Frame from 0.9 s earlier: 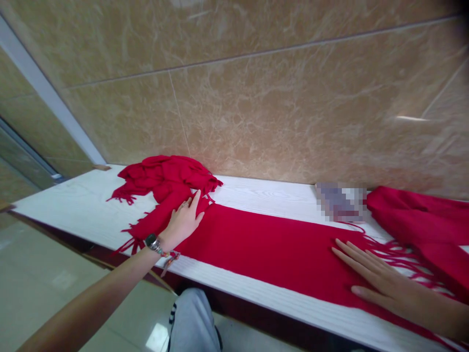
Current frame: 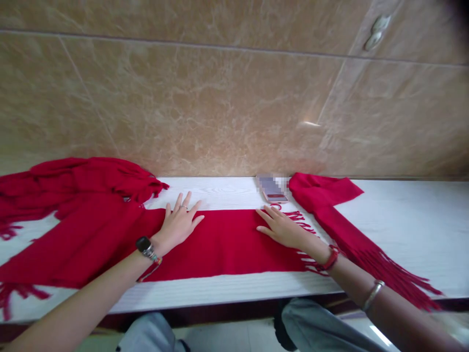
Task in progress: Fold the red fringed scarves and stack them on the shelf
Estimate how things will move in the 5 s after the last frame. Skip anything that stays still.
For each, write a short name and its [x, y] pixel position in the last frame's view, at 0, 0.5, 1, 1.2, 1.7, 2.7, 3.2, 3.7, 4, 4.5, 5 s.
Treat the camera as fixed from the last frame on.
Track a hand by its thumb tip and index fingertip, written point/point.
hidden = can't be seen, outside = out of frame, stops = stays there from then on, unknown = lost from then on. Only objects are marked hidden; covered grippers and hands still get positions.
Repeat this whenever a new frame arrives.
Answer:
red fringed scarf: [158, 244] [160, 239] [155, 234] [152, 239] [150, 242] [150, 239] [146, 239] [147, 239] [148, 237] [142, 238] [145, 239]
left hand: [197, 217]/[198, 204] [201, 217]/[202, 204] [209, 223]/[214, 212] [213, 223]/[217, 212] [214, 224]/[217, 213] [212, 224]/[216, 212] [212, 224]/[215, 211] [212, 224]/[215, 211] [212, 223]/[215, 211] [209, 222]/[210, 210] unknown
right hand: [258, 229]/[257, 212] [264, 230]/[263, 209] [258, 232]/[253, 214] [249, 232]/[245, 211] [249, 221]/[244, 210] [263, 210]/[263, 209] [229, 212]/[230, 211] unknown

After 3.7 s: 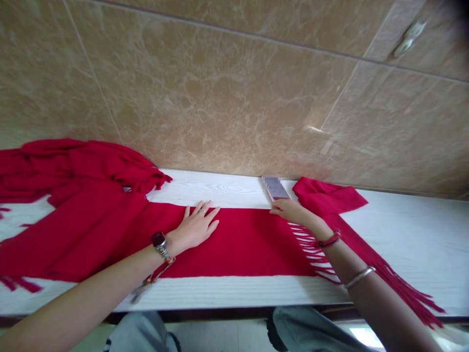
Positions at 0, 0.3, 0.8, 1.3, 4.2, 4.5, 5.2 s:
red fringed scarf: [147, 233] [148, 231] [142, 232] [144, 233] [140, 241] [163, 241] [140, 228]

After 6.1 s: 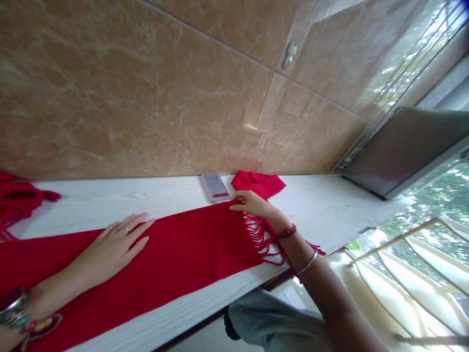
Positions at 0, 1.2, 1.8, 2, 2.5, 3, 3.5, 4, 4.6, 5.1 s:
red fringed scarf: [48, 266] [52, 264] [53, 263] [54, 262] [59, 261] [54, 262] [51, 267] outside outside outside
left hand: [144, 238]/[152, 222] [146, 237]/[153, 223] [146, 236]/[154, 223] [146, 236]/[153, 223] [146, 236]/[153, 223] [145, 237]/[153, 224] [146, 237]/[153, 224] [140, 239]/[141, 221] [133, 238]/[134, 224] [87, 243]/[79, 244]
right hand: [229, 207]/[231, 205] [241, 231]/[237, 220] [255, 246]/[240, 221] [261, 254]/[236, 225] [280, 219]/[269, 218] [262, 237]/[259, 243] [228, 246]/[221, 228] [217, 244]/[219, 220] [193, 223]/[188, 216] [214, 217]/[210, 216]

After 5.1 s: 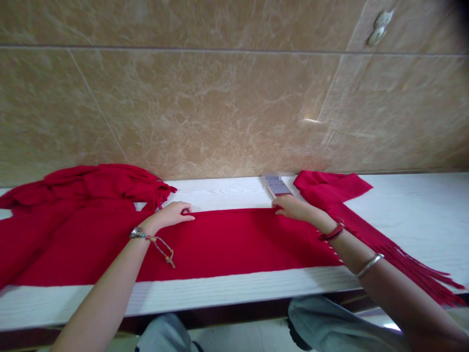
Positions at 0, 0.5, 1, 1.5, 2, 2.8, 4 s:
red fringed scarf: [158, 249] [158, 233] [147, 238] [164, 246] [173, 243] [175, 237] [188, 240]
left hand: [194, 217]/[189, 217] [183, 206]/[180, 204] [160, 216]/[157, 215] [144, 252]/[143, 259] [161, 256]/[163, 254] [180, 254]/[196, 251] [267, 246]/[274, 234]
right hand: [277, 213]/[273, 211] [288, 201]/[282, 199] [299, 202]/[291, 203] [315, 233]/[312, 241] [314, 235]/[312, 242] [317, 235]/[313, 242] [278, 231]/[272, 215]

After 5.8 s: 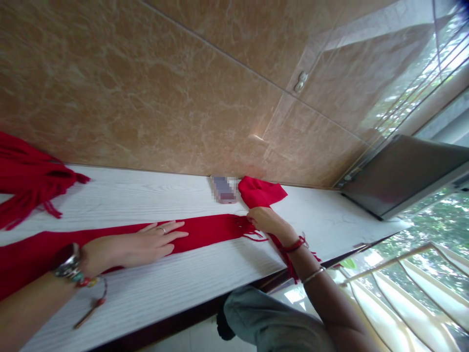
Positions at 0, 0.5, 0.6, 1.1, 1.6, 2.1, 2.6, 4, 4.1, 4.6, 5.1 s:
red fringed scarf: [81, 242] [57, 254] [51, 256] [36, 258] [47, 250] [73, 243] [52, 252] [33, 265] [33, 266] [12, 273] [9, 273]
left hand: [167, 247]/[183, 250] [172, 249]/[188, 239] [172, 247]/[187, 239] [172, 248]/[186, 234] [174, 246]/[184, 235] [174, 240]/[184, 234] [176, 239]/[186, 231] [185, 246]/[199, 236] [185, 248]/[199, 235] [180, 239]/[185, 237] [180, 244]/[182, 238]
right hand: [252, 217]/[249, 223] [241, 216]/[238, 221] [248, 213]/[245, 218] [246, 211]/[243, 216] [253, 220]/[250, 227] [259, 224]/[257, 232] unknown

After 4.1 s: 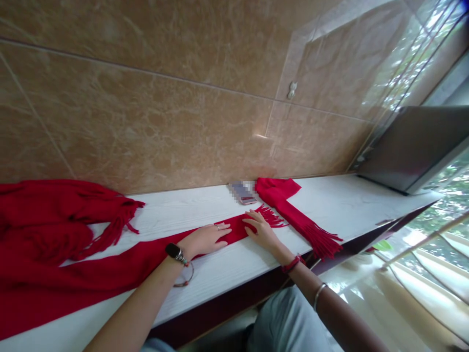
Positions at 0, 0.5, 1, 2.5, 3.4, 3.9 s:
red fringed scarf: [136, 265] [131, 267] [133, 266] [128, 268] [119, 275] [146, 264]
left hand: [227, 242]/[234, 232] [222, 236]/[224, 235] [222, 240]/[223, 236] [214, 244]/[220, 233] [190, 265]/[201, 249] [128, 287]/[141, 259]
right hand: [247, 227]/[240, 222] [231, 228]/[223, 218] [232, 232]/[224, 221] [234, 238]/[227, 225] [228, 235]/[222, 221] [217, 242]/[207, 233]

